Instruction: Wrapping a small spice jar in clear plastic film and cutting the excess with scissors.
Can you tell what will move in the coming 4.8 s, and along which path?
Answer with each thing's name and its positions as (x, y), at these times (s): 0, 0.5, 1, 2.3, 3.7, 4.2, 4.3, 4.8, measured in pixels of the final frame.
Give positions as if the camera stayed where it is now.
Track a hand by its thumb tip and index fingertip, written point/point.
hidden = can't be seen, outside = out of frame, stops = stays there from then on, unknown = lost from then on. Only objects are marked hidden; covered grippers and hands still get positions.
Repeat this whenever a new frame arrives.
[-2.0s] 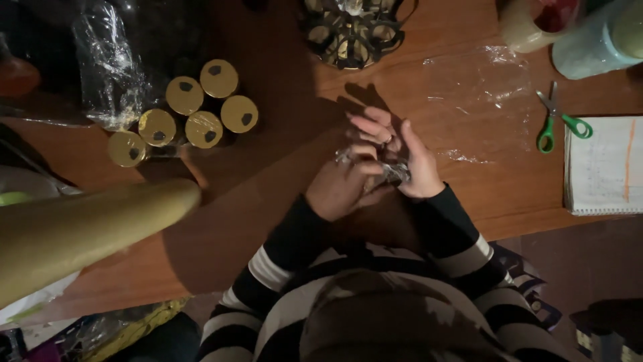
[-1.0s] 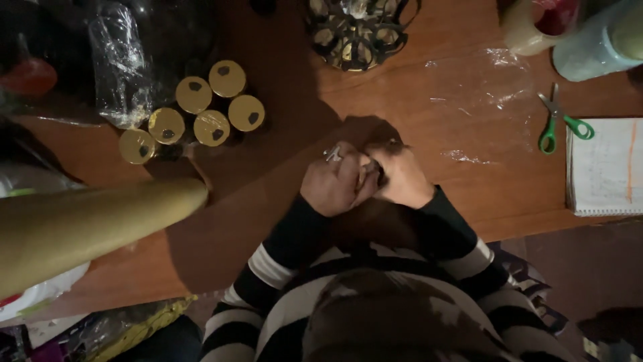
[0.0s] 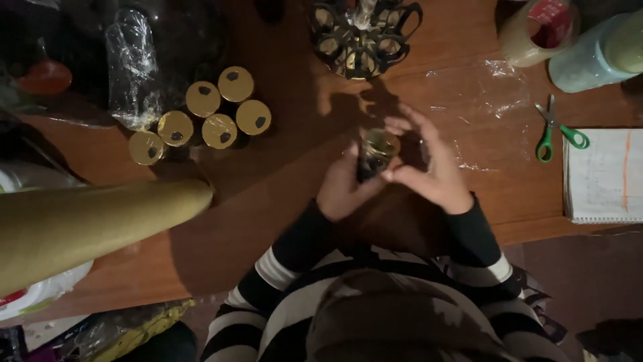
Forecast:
film-wrapped black spice jar with gold lid: (376, 154) (375, 166) (384, 162) (397, 179) (381, 145) stops
left hand: (394, 179)/(371, 145) (379, 187)/(363, 155) (386, 189)/(366, 160) (406, 205)/(377, 185) (380, 183)/(351, 156) (393, 179)/(358, 139) (394, 179)/(364, 140) (373, 179)/(353, 142)
right hand: (388, 182)/(401, 105) (373, 159)/(380, 155) (383, 173)/(383, 135) (417, 134)/(394, 124) (373, 149)/(390, 118) (382, 153)/(388, 108) (389, 149)/(390, 107) (362, 164)/(389, 110)

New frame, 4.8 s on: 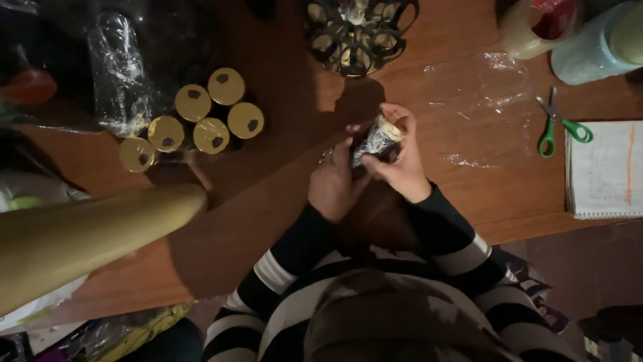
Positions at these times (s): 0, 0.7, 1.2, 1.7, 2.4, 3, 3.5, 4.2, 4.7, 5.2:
film-wrapped black spice jar with gold lid: (376, 143) (371, 144) (382, 133) (383, 137) (386, 137) (385, 151) (381, 139) (362, 158) (370, 149) (386, 120)
left hand: (370, 177)/(349, 139) (368, 171)/(349, 139) (387, 183)/(365, 142) (386, 185)/(363, 139) (389, 179)/(366, 134) (398, 184)/(376, 143) (382, 174)/(359, 135) (373, 180)/(350, 148) (361, 171)/(347, 134) (361, 165)/(343, 132)
right hand: (358, 162)/(384, 107) (346, 172)/(388, 99) (381, 151)/(401, 88) (373, 165)/(395, 97) (377, 147)/(392, 101) (409, 132)/(393, 113) (407, 147)/(392, 93) (360, 159)/(350, 123) (371, 170)/(379, 119) (378, 143)/(395, 89)

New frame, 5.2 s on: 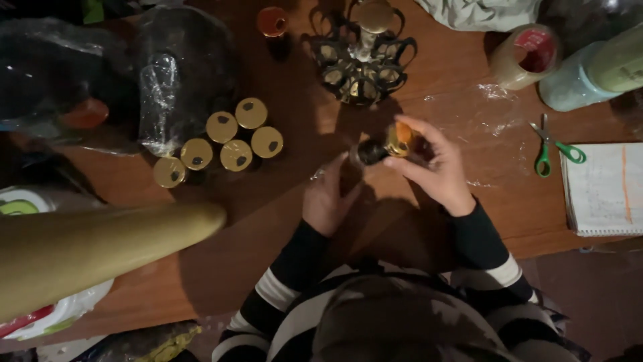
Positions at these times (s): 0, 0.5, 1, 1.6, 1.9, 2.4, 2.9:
film-wrapped black spice jar with gold lid: (388, 145) (286, 91) (266, 67) stops
clear plastic film sheet: (476, 134) (476, 134) (476, 134) (476, 134) (476, 134) (463, 120) (403, 157)
left hand: (366, 187)/(348, 156) (356, 187)/(345, 171) (356, 182)/(342, 164) (411, 180)/(415, 174) (435, 160)/(442, 155) (424, 161)/(425, 162) (362, 205)/(365, 197)
right hand: (381, 165)/(396, 118) (287, 107)/(273, 65) (294, 111)/(279, 56) (489, 181)/(493, 171) (493, 174)/(495, 164) (488, 176)/(494, 171) (419, 191)/(423, 151)

